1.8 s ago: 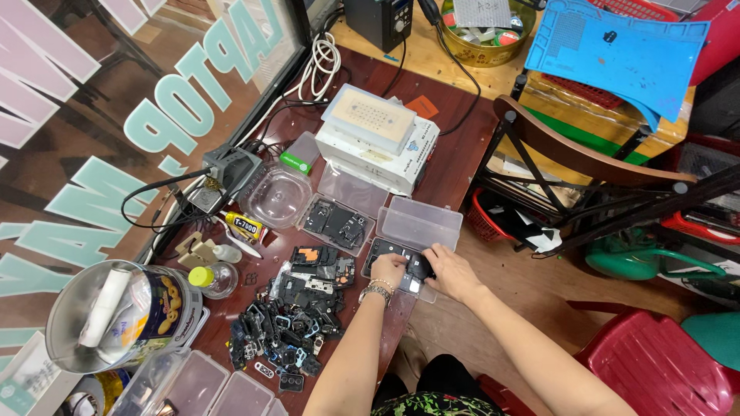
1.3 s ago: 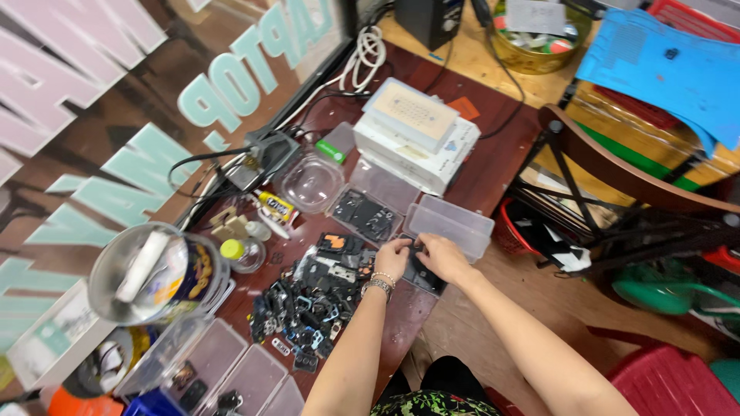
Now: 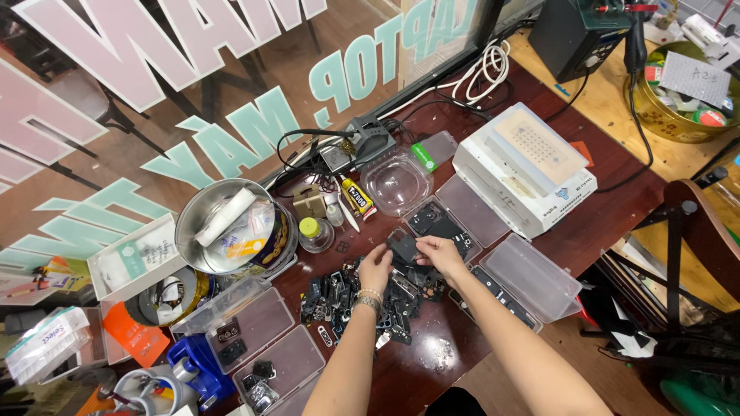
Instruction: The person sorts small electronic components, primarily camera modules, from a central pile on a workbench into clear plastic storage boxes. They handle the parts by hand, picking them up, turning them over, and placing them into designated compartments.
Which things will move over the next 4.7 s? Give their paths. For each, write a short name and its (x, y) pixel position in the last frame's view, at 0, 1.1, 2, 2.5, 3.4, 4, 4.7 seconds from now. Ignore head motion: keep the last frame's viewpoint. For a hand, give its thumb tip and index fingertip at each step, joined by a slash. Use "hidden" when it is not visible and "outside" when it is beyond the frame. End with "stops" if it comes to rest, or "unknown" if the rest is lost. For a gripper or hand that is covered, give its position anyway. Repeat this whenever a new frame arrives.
black phone plate with copper patch: (402, 246) (437, 225) hidden hidden hidden hidden hidden
black phone cover plate: hidden hidden (404, 255) (404, 261) (478, 287) (503, 325) (510, 332)
left hand: (389, 254)/(385, 247) (423, 250)/(423, 237) (382, 252)/(381, 247) (387, 266)/(385, 260) (463, 295)/(461, 283) (489, 313)/(497, 309) (485, 320)/(494, 312)
right hand: (418, 243)/(412, 242) (448, 232)/(451, 224) (415, 267)/(415, 246) (418, 256)/(418, 252) (489, 290)/(488, 285) (514, 326)/(510, 314) (529, 335)/(527, 331)

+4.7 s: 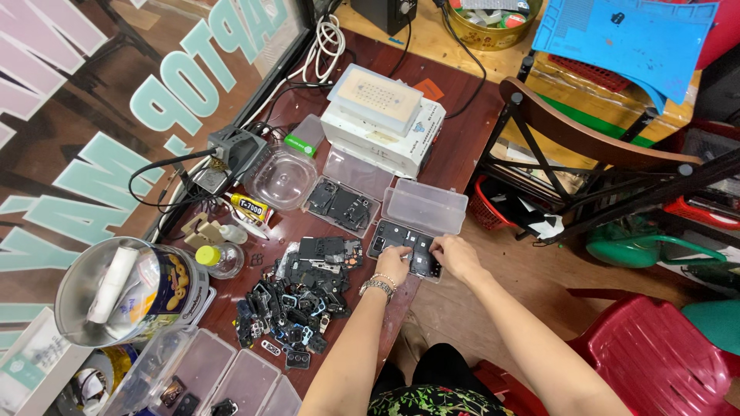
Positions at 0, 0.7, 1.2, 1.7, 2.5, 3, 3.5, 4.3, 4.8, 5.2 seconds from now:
dark grey phone shield plate: (323, 248) (335, 245) (324, 244) (333, 227) (369, 223) (338, 201) hidden hidden hidden hidden
black phone plate with graphite sheet: hidden hidden hidden hidden hidden hidden (322, 249) (317, 232) (302, 242) (286, 240)
left hand: (404, 260)/(409, 249) (323, 244)/(323, 240) (311, 245)/(309, 238) (319, 231)/(320, 226) (350, 236)/(350, 232) (331, 222)/(327, 211) (298, 236)/(299, 231) (312, 252)/(310, 250) (295, 253)/(292, 252) (277, 250)/(278, 249)
right hand: (436, 253)/(434, 251) (352, 242)/(350, 235) (333, 244)/(325, 235) (343, 220)/(339, 223) (377, 219)/(374, 216) (338, 203)/(340, 199) (331, 216)/(333, 217) (328, 235)/(334, 232) (335, 241)/(334, 240) (322, 255)/(319, 249)

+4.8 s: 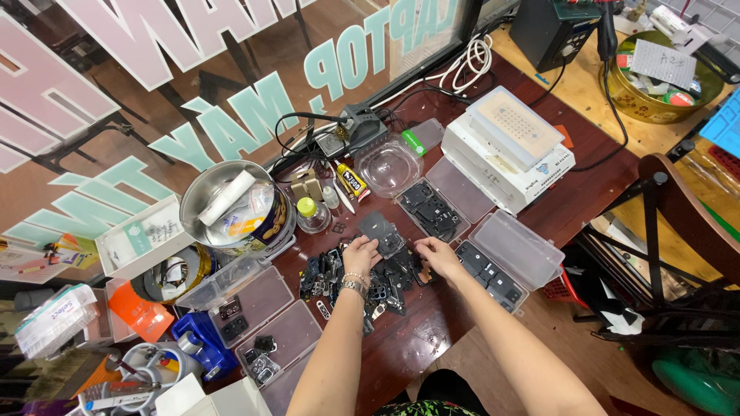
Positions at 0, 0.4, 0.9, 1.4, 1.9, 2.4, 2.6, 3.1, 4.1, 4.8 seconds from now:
black phone plate with graphite sheet: (382, 233) (369, 225) (392, 220) (426, 200) (424, 205) (424, 205) (424, 205) (424, 205) hidden hidden
black and silver phone bracket: hidden hidden hidden hidden hidden (395, 259) (394, 261) (394, 247) (435, 223) (436, 209)
left hand: (376, 241)/(372, 238) (362, 231)/(363, 230) (386, 226)/(384, 227) (416, 220)/(414, 208) (401, 215)/(403, 210) (378, 238)/(382, 235) (374, 249)/(378, 250) (386, 244)/(391, 240) (424, 226)/(422, 219) (402, 216)/(406, 211)
right hand: (417, 246)/(415, 244) (400, 253)/(398, 246) (418, 219)/(410, 218) (446, 205)/(440, 194) (437, 215)/(434, 209) (407, 283)/(405, 255) (408, 274)/(410, 266) (404, 245)/(406, 237) (444, 218)/(442, 211) (443, 220)/(443, 209)

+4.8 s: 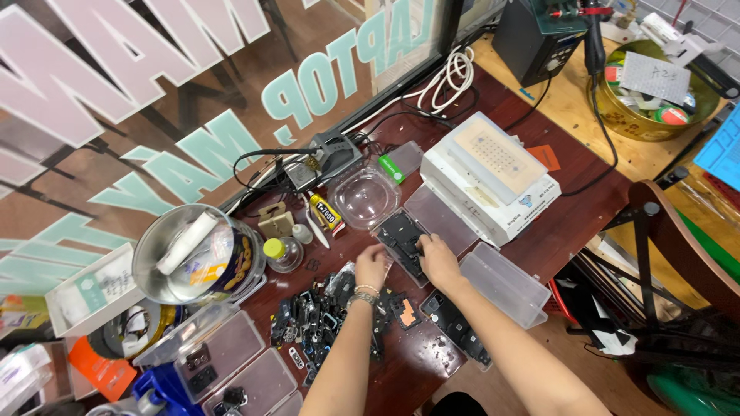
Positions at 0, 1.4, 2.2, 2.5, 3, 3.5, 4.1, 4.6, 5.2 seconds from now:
small white parts packet: hidden (368, 265) (298, 307) (235, 368) outside outside stops
clear plastic bag with black part: hidden hidden (338, 285) (338, 285) (338, 285) (338, 285) (341, 279) (349, 252) (332, 266)
left hand: (380, 254)/(384, 248) (359, 265)/(360, 260) (282, 315)/(283, 313) (211, 387)/(213, 388) outside (233, 358)/(237, 352) (333, 304)/(329, 292) (333, 298)/(330, 289) (321, 276)/(323, 272)
right hand: (423, 259)/(421, 247) (365, 259)/(366, 257) (292, 311)/(293, 313) (220, 381)/(223, 377) outside (255, 346)/(255, 340) (356, 270)/(365, 260) (361, 248)/(362, 247) (343, 270)/(343, 263)

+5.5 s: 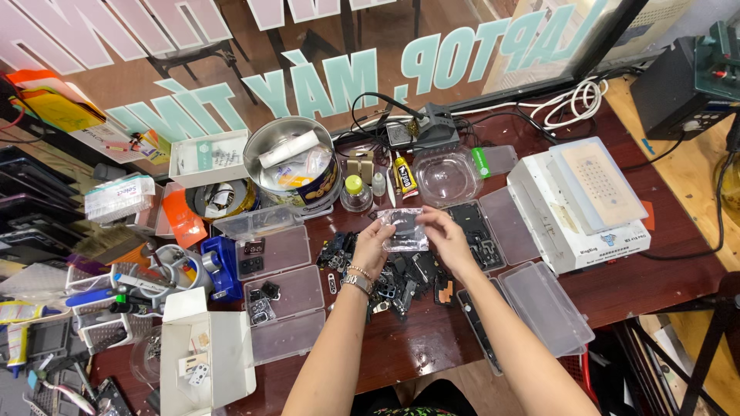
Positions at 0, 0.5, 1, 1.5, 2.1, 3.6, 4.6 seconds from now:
clear plastic bag with black part: (402, 230) (369, 242) (232, 286) (208, 309) (193, 342) stops
left hand: (395, 223)/(397, 215) (358, 247)/(357, 241) (205, 298)/(200, 293) (177, 321)/(177, 311) (327, 250)/(332, 247) (419, 251)/(420, 248) (408, 244)/(408, 241)
right hand: (425, 229)/(418, 221) (380, 241)/(378, 237) (240, 288)/(240, 277) (205, 320)/(206, 305) (353, 245)/(352, 242) (441, 252)/(440, 245) (431, 272)/(439, 245)

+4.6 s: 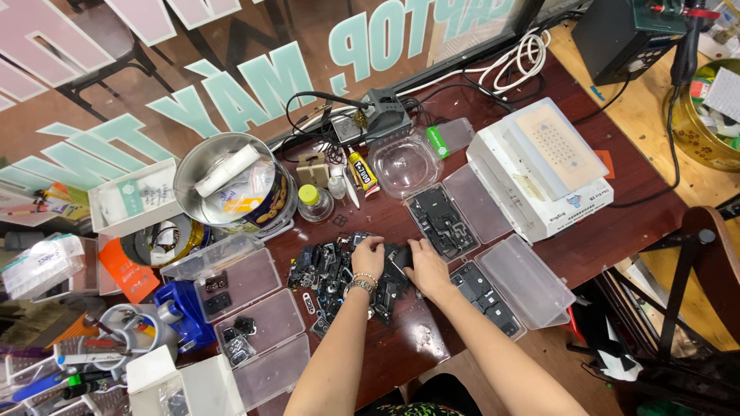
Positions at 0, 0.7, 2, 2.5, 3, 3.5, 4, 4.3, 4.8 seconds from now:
black phone board cover: (398, 259) (394, 246) (438, 204) (439, 201) (435, 203) (435, 203) (435, 203) hidden hidden
small silver metal plate: hidden (401, 259) (401, 259) (401, 259) (401, 259) (411, 246) (454, 223) (458, 208) (458, 200)
left hand: (380, 244)/(380, 240) (381, 244)/(382, 229) (421, 216)/(422, 209) (415, 219)/(413, 200) (380, 231)/(383, 225) (393, 246)/(394, 239) (410, 241)/(410, 232) (432, 238)/(432, 219) (440, 236)/(447, 215)
right hand: (408, 272)/(411, 241) (412, 242)/(407, 231) (438, 208)/(451, 205) (438, 210)/(441, 193) (398, 271)/(405, 240) (415, 248)/(415, 246) (457, 227)/(458, 221) (464, 214)/(470, 208) (460, 216)/(457, 202)

